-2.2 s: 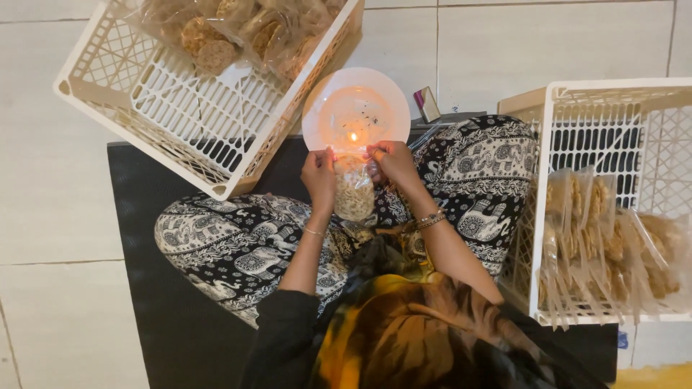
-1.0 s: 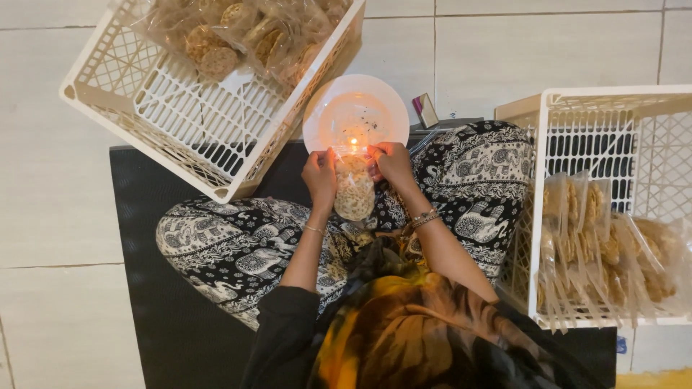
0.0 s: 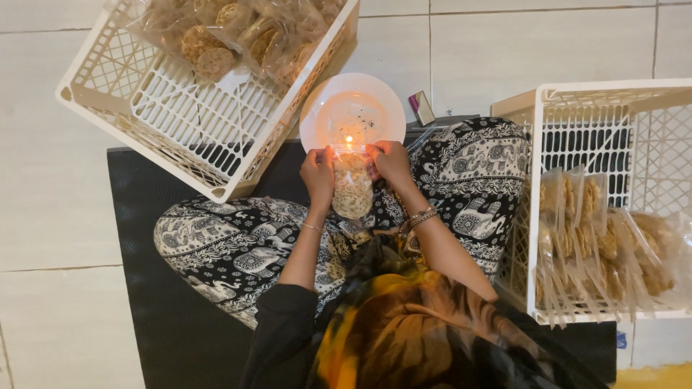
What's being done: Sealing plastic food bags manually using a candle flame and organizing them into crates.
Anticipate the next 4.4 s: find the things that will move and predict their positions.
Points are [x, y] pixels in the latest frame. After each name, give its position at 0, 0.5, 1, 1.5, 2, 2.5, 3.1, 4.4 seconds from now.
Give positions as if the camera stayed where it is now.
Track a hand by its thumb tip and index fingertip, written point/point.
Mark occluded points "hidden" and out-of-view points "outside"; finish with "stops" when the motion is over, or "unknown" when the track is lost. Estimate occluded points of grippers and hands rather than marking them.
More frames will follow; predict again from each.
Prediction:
clear plastic bag of round crackers: [353, 188] [352, 188] [354, 188] [356, 193] [360, 199] [363, 201] [361, 200] [349, 185]
left hand: [330, 149]/[332, 154] [330, 148]/[332, 152] [334, 148]/[336, 151] [336, 154]/[338, 158] [347, 159]/[349, 162] [354, 164]/[356, 167] [347, 163]/[350, 166] [329, 150]/[334, 156]
right hand: [369, 146]/[364, 156] [367, 145]/[363, 156] [374, 146]/[368, 154] [373, 157]/[371, 153] [370, 166]/[368, 165] [366, 171]/[368, 163] [362, 163]/[362, 157] [363, 151]/[359, 154]

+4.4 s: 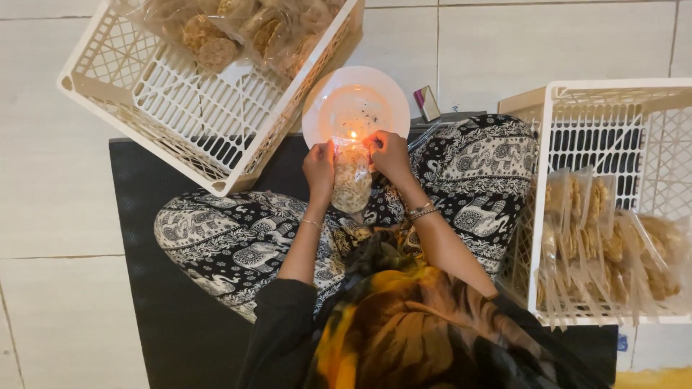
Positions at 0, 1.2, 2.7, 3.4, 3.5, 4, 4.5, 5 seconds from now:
clear plastic bag of round crackers: [351, 179] [356, 181] [366, 194] [360, 188] [358, 187] [356, 183] stops
left hand: [332, 143]/[336, 150] [344, 145]/[347, 152] [360, 158]/[362, 162] [347, 154]/[350, 156] [345, 154]/[348, 155] [341, 150]/[344, 152] [341, 144]/[345, 147] [345, 144]/[348, 146]
right hand: [365, 145]/[362, 148] [376, 147]/[373, 149] [364, 162]/[365, 149] [376, 151]/[379, 153] [376, 147]/[383, 151] [369, 150]/[367, 152] [370, 144]/[367, 145] [374, 144]/[371, 145]

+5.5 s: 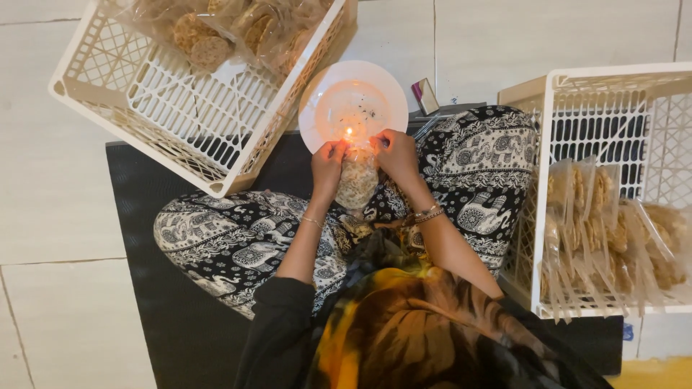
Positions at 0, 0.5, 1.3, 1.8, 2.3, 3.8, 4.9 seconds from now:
clear plastic bag of round crackers: [357, 178] [359, 180] [370, 189] [371, 191] [371, 193] [363, 196] outside
left hand: [346, 142]/[348, 146] [348, 145]/[351, 150] [364, 159]/[367, 161] [366, 163]/[369, 163] [368, 164]/[369, 166] [350, 159]/[354, 161] [324, 156]/[330, 153]
right hand: [373, 142]/[371, 145] [377, 145]/[376, 149] [368, 162]/[370, 154] [365, 165]/[365, 149] [362, 160]/[361, 141] [362, 193]/[357, 178] outside

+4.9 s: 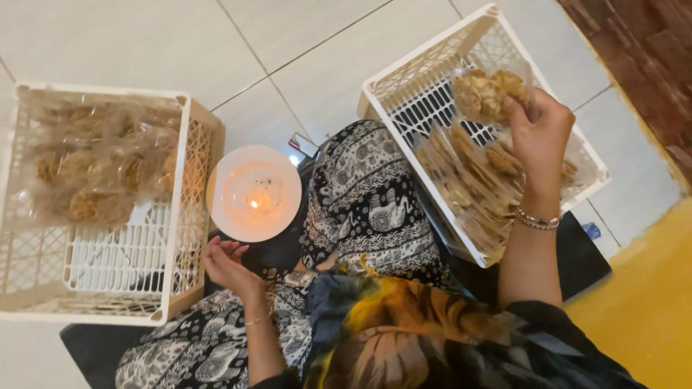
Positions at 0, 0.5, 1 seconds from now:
clear plastic bag of round crackers: [489, 95] [465, 124] [459, 126]
right hand: [509, 99]/[525, 120] [472, 120]/[473, 129] [459, 119]/[460, 115]

